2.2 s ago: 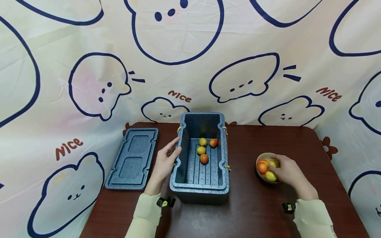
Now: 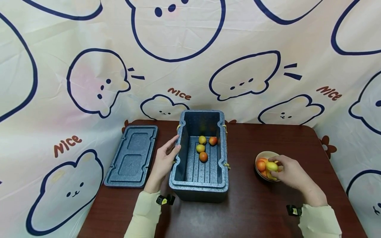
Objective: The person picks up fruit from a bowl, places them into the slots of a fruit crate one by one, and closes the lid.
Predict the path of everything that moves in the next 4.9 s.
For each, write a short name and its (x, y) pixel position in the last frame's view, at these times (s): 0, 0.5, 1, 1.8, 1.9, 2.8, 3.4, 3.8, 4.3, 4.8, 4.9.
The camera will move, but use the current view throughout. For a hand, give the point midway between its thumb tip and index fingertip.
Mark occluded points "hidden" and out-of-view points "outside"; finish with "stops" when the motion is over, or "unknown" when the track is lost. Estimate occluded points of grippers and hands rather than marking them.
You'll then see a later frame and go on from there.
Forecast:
yellow lemon: (272, 167) (273, 163) (273, 155) (268, 147) (267, 147) (259, 141) (254, 139) (250, 138) (246, 137) (242, 136) (241, 136)
right hand: (265, 167) (267, 163) (266, 156) (263, 149) (261, 148) (253, 142) (248, 141) (244, 139) (240, 139) (236, 138) (235, 138)

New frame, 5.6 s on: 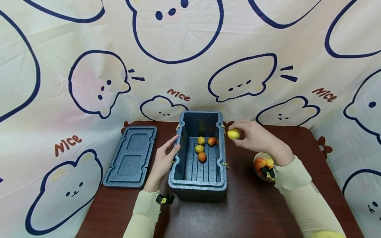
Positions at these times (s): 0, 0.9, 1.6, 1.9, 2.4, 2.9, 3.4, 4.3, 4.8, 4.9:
yellow lemon: (234, 134) (227, 134) (222, 135) (220, 135) (215, 136) (210, 138) (206, 139) (200, 141) stops
right hand: (227, 136) (220, 136) (214, 137) (213, 138) (208, 139) (203, 140) (199, 141) (194, 144) stops

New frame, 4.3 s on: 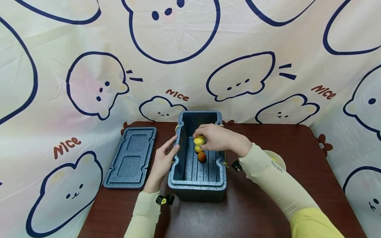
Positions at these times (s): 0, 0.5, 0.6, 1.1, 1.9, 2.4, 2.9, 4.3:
yellow lemon: (199, 141) (199, 141) (199, 143) (191, 149) stops
right hand: (192, 144) (192, 144) (192, 143) (197, 139) (251, 133) (268, 146) (268, 156) (262, 169)

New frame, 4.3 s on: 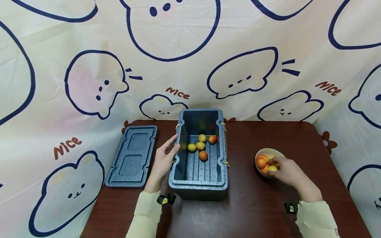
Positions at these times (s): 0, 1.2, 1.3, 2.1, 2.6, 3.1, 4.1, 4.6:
yellow lemon: (273, 169) (275, 163) (276, 162) (274, 152) (269, 148) (262, 146) (253, 145) (248, 142)
right hand: (264, 168) (268, 163) (268, 161) (266, 152) (260, 148) (254, 146) (246, 144) (241, 142)

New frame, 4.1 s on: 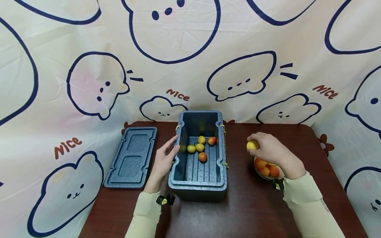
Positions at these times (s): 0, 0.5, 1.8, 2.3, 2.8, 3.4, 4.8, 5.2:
yellow lemon: (252, 146) (247, 143) (236, 140) (231, 138) (227, 140) (224, 141) (216, 143) (212, 144)
right hand: (245, 146) (240, 144) (229, 140) (225, 139) (221, 139) (217, 141) (208, 140) (204, 141)

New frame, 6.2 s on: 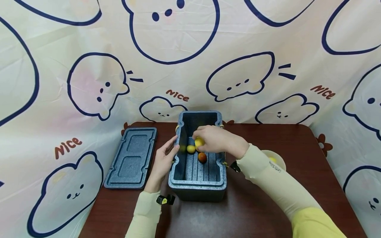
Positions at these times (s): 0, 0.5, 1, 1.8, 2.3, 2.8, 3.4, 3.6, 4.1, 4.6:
yellow lemon: (199, 142) (194, 142) (190, 171) stops
right hand: (191, 145) (186, 146) (186, 147) (197, 141) (234, 134) (265, 147) (259, 159) (255, 161) (253, 164) (255, 161)

